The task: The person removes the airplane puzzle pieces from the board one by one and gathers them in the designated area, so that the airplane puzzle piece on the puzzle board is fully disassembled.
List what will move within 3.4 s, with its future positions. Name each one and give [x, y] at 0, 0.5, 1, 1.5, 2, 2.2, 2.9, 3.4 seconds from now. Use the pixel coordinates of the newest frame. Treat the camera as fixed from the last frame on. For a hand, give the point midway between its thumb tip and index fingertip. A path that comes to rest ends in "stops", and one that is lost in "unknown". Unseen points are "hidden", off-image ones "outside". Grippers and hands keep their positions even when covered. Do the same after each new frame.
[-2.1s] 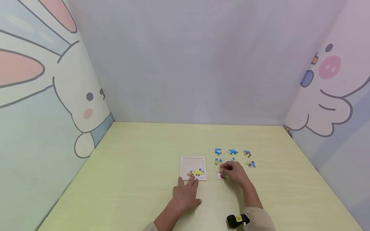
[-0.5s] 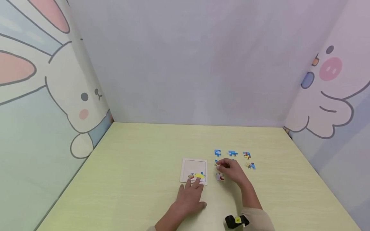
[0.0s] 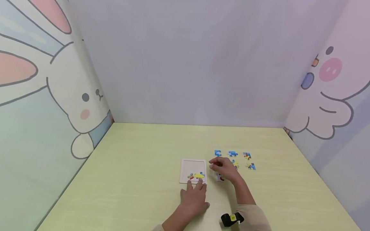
yellow, red and white puzzle piece: [193, 176] [193, 176] [193, 176] [192, 176] [192, 176] [192, 176] [191, 174] [198, 172]
right hand: [210, 166] [198, 166] [191, 174] [192, 177] [192, 176] [192, 176] [190, 173] [199, 170]

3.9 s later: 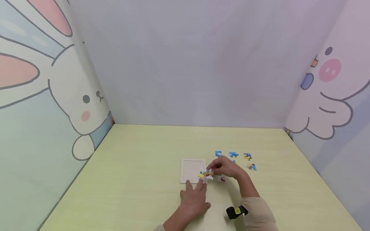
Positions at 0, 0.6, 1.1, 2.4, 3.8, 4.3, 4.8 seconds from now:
yellow, red and white puzzle piece: hidden [220, 176] [231, 178] [238, 177] hidden [238, 177] [238, 177]

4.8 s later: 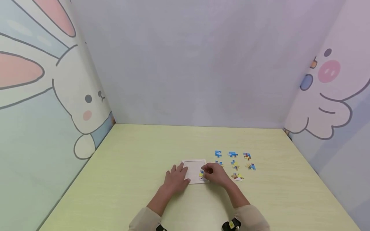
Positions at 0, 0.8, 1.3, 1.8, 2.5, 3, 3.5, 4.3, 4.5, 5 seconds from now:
yellow and blue corner puzzle piece: [202, 176] [202, 177] [202, 176] [204, 176] [213, 176] [229, 177] [242, 179] [254, 178] stops
right hand: [204, 174] [203, 178] [204, 176] [205, 176] [214, 176] [232, 177] [245, 179] [258, 176] stops

